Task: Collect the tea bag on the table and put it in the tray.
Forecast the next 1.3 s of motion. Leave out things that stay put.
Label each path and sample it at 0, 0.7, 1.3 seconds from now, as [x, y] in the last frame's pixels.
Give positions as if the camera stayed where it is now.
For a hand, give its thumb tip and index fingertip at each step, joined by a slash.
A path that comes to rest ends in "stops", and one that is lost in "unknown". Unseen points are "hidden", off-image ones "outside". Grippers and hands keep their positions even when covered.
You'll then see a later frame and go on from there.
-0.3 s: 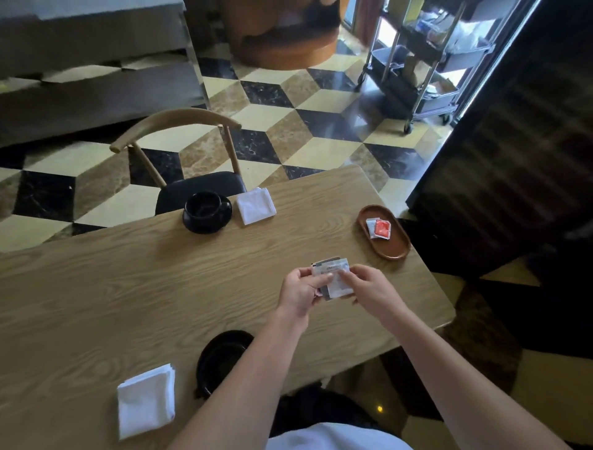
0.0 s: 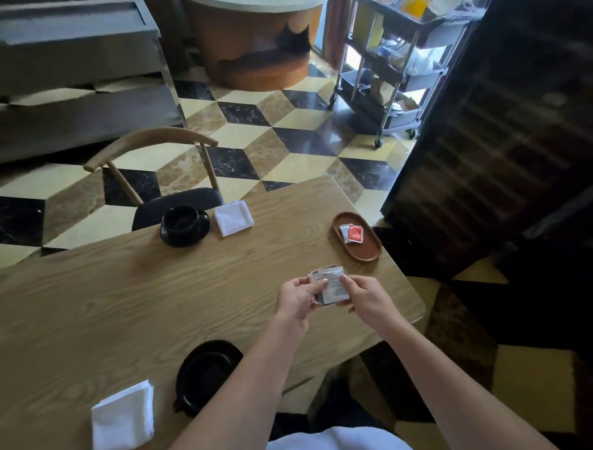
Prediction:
stack of white-grey tea bag packets: [331, 285] [389, 235] [370, 242]
left hand: [329, 285]/[319, 282] [386, 237]/[380, 236] [367, 243]/[365, 241]
right hand: [343, 275]/[332, 281] [393, 226]/[388, 229] [373, 236]/[369, 238]

